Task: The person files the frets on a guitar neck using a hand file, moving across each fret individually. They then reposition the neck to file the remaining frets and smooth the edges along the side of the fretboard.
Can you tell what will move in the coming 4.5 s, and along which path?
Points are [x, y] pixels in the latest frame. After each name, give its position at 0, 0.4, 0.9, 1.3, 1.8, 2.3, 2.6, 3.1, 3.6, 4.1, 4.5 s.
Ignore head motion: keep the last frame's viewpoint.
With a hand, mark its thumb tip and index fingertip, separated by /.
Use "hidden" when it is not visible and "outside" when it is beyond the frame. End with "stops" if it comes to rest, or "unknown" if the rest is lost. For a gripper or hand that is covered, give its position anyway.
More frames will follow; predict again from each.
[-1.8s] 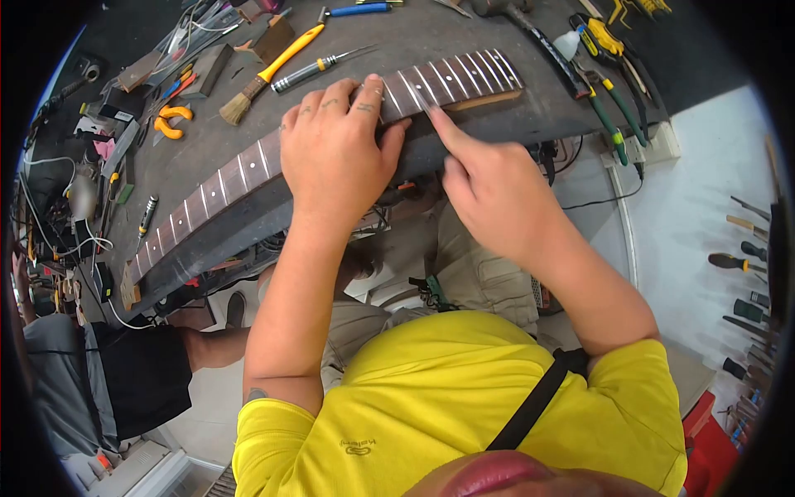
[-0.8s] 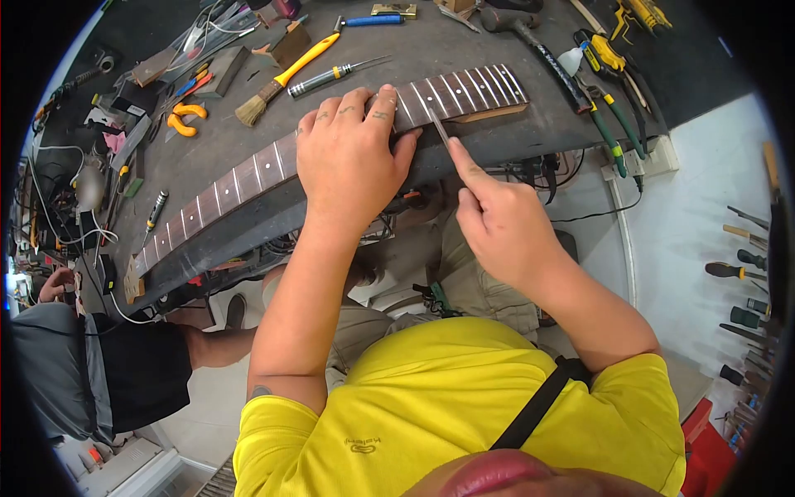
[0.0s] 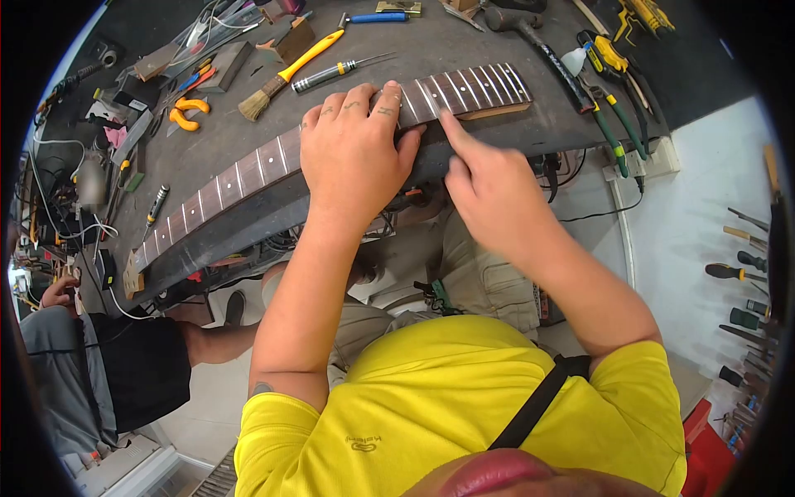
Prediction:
hand file with yellow-black handle: [445, 121] [443, 113] [447, 119] [437, 102] [442, 112] [448, 123] [446, 118] [447, 118] [436, 104] [427, 90] [432, 97]
right hand: [457, 162]/[445, 115] [459, 153]/[450, 114] [462, 154]/[452, 116] [454, 135]/[443, 98] [458, 145]/[446, 103] [463, 158]/[453, 120] [461, 146]/[449, 106] [460, 151]/[450, 114] [457, 137]/[440, 97] [448, 119]/[432, 81] [452, 133]/[437, 93]

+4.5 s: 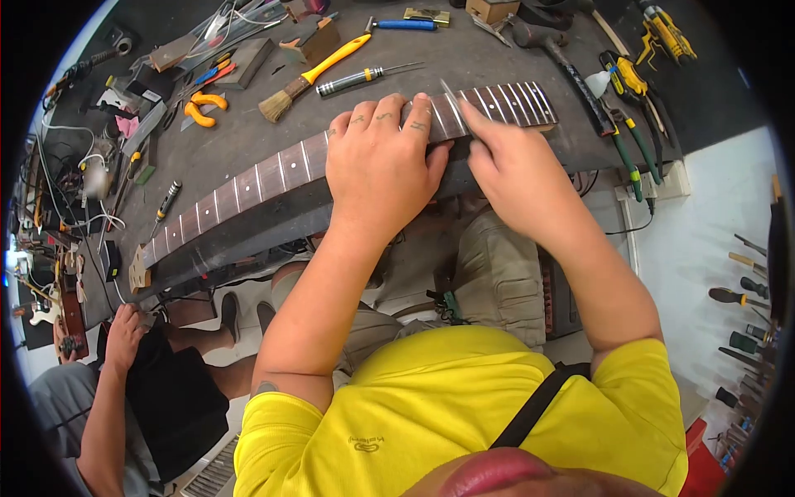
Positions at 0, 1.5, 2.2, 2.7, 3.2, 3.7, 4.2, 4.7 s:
guitar neck with dark fretboard: hidden [352, 143] [352, 167] [355, 144] [348, 144] stops
hand file with yellow-black handle: [462, 113] [385, 174] [386, 195] [417, 191] [476, 172] [491, 171] [470, 175] [465, 167]
right hand: [481, 152]/[467, 110] [506, 133]/[513, 84] [485, 170]/[496, 112] [484, 140]/[508, 88] [480, 198]/[491, 199] [492, 185]/[495, 161] [478, 194]/[465, 148] [471, 197]/[464, 153]

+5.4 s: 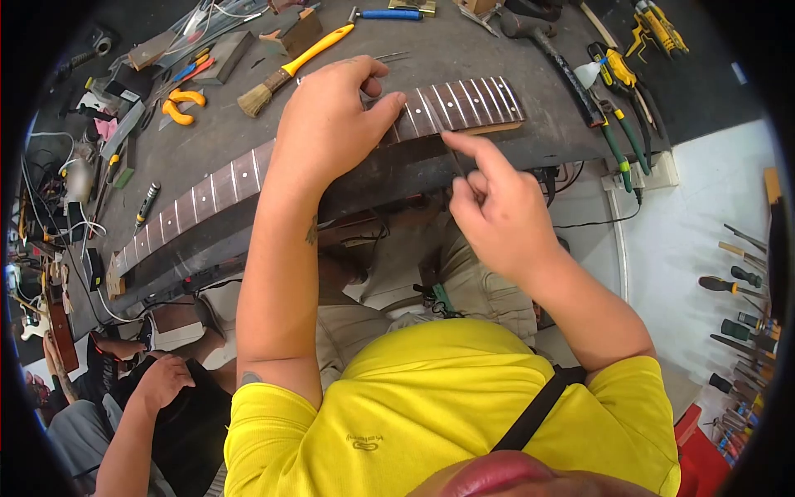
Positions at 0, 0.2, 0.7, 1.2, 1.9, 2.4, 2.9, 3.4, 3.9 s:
hand file with yellow-black handle: [456, 159] [463, 182] [447, 137] [463, 157] [462, 153] [449, 130] [436, 116] [436, 120] [471, 156]
left hand: [394, 94]/[378, 68] [393, 95]/[377, 68] [395, 96]/[380, 68] [393, 100]/[380, 73] [396, 103]/[382, 74] [397, 103]/[384, 75] [397, 104]/[384, 76] [399, 105]/[381, 79] [436, 156]/[434, 147]
right hand: [462, 191]/[453, 144] [466, 204]/[457, 156] [451, 159]/[446, 123] [466, 168]/[456, 136] [468, 170]/[456, 140] [456, 148]/[445, 123] [446, 131]/[434, 95] [445, 137]/[436, 100] [475, 190]/[485, 156]

